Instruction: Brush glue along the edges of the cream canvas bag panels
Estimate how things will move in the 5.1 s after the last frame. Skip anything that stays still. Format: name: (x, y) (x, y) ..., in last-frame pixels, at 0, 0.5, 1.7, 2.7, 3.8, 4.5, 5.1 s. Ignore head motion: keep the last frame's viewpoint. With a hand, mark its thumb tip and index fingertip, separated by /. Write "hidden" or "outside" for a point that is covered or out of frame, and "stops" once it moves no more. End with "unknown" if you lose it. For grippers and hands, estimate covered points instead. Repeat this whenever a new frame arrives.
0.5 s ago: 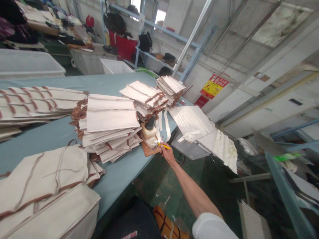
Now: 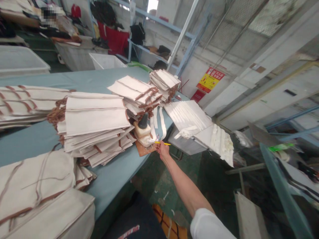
yellow-handled glue brush: (159, 142) (170, 162) hidden outside hidden hidden hidden
right hand: (159, 138)/(159, 139) (165, 153)/(165, 153) unknown

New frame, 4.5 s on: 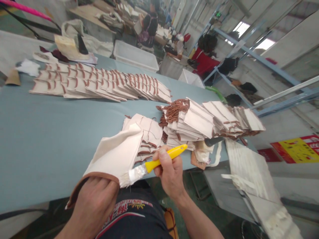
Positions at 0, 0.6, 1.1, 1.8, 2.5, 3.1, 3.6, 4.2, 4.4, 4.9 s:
yellow-handled glue brush: (154, 165) (154, 148) (152, 144) (156, 143) (150, 138) (150, 115) (161, 162) (152, 177) (157, 170) (164, 158)
cream canvas bag panel with brown trim: (113, 159) (114, 157) (128, 166) (132, 166) (127, 166) (130, 155) (113, 170) (117, 170) (116, 173) (115, 178)
left hand: (107, 184)/(115, 195) (111, 163)/(108, 178) (121, 167)/(121, 159) (127, 170)/(124, 157) (123, 167)/(113, 164) (122, 182)/(122, 180) (113, 185)/(113, 193) (110, 188)/(116, 192) (108, 189)/(114, 191) (113, 172)/(113, 166)
right hand: (161, 147)/(155, 164) (162, 132)/(156, 145) (157, 139)/(145, 143) (164, 146)/(152, 143) (150, 141)/(143, 137) (146, 110)/(139, 112) (169, 147)/(157, 158) (160, 157)/(154, 170) (160, 158)/(153, 170) (171, 143)/(162, 156)

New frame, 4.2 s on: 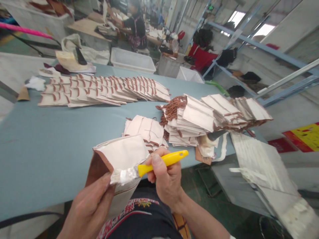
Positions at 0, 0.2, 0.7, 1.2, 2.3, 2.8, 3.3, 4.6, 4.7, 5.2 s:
yellow-handled glue brush: (149, 168) (153, 162) (159, 150) (146, 143) (145, 138) (160, 129) (154, 159) (148, 170) (149, 162) (163, 159)
cream canvas bag panel with brown trim: (119, 166) (118, 169) (118, 174) (120, 177) (125, 183) (127, 174) (117, 194) (127, 182) (127, 182) (132, 185)
left hand: (113, 182)/(119, 186) (112, 183)/(118, 186) (115, 168)/(115, 163) (120, 179)/(118, 152) (125, 175)/(126, 153) (114, 180)/(119, 174) (114, 188)/(122, 181) (131, 183)/(133, 181) (131, 180)/(133, 174) (123, 180)/(126, 163)
right hand: (155, 150)/(151, 162) (155, 150)/(150, 163) (164, 136)/(158, 149) (149, 140)/(141, 143) (144, 138)/(137, 135) (157, 126)/(152, 125) (160, 148)/(149, 157) (151, 158)/(145, 170) (154, 149)/(146, 162) (173, 146)/(161, 157)

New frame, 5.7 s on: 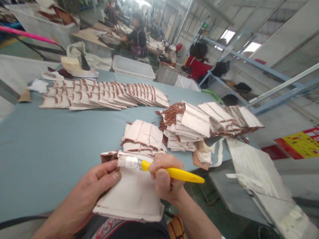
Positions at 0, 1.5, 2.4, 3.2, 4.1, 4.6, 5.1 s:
yellow-handled glue brush: (156, 169) (151, 150) (159, 138) (167, 162) (154, 173) (151, 197) (160, 162)
cream canvas bag panel with brown trim: (132, 188) (137, 188) (136, 169) (141, 189) (130, 172) (138, 169) (141, 171)
left hand: (127, 176)/(131, 166) (127, 175)/(135, 174) (124, 183)/(127, 173) (128, 188)/(136, 188) (121, 187)/(122, 199) (126, 177)/(132, 181) (134, 171)/(136, 172)
right hand: (157, 166)/(148, 169) (150, 146)/(144, 148) (162, 136)/(152, 135) (177, 152)/(163, 160) (162, 158)/(151, 169) (143, 198)/(137, 203) (166, 159)/(155, 164)

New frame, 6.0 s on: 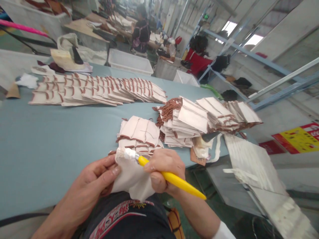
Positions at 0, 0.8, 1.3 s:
yellow-handled glue brush: (155, 170) (139, 186) (146, 162)
cream canvas bag panel with brown trim: (134, 177) (122, 177) (108, 163)
left hand: (124, 165)/(130, 163) (122, 177)/(120, 163) (98, 175)/(106, 177)
right hand: (145, 179)/(138, 179) (116, 195)/(120, 185) (156, 156)/(145, 161)

